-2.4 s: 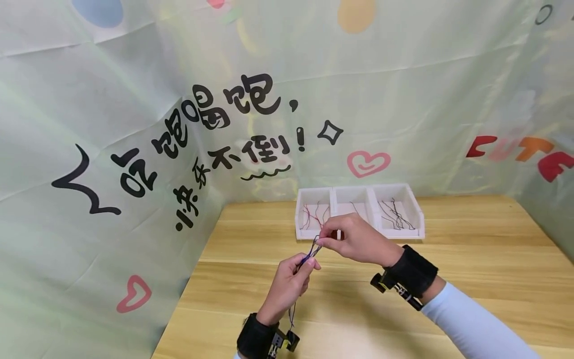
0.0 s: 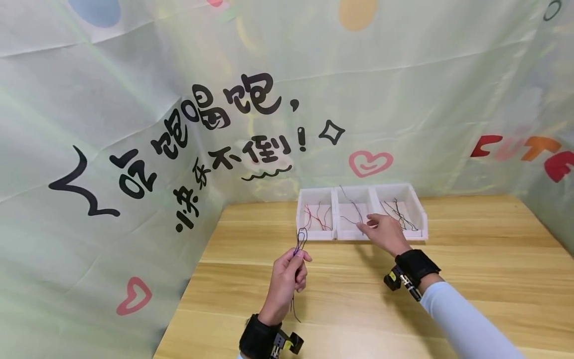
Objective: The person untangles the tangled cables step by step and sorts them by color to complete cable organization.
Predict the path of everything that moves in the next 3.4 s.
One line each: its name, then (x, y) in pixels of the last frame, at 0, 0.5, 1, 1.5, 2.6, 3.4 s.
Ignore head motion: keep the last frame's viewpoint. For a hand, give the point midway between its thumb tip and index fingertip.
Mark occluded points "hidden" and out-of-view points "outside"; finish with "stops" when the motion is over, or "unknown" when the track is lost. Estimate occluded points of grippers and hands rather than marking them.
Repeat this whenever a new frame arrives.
thin purple cable: (296, 255) (302, 256) (312, 258) (315, 260) (356, 186) (351, 218)
thin black cable: (295, 269) (299, 272) (303, 276) (303, 276) (306, 257) (312, 256)
left hand: (312, 257) (319, 260) (328, 266) (330, 269) (317, 267) (324, 266)
right hand: (370, 218) (352, 216) (321, 251) (328, 258) (379, 209) (370, 213)

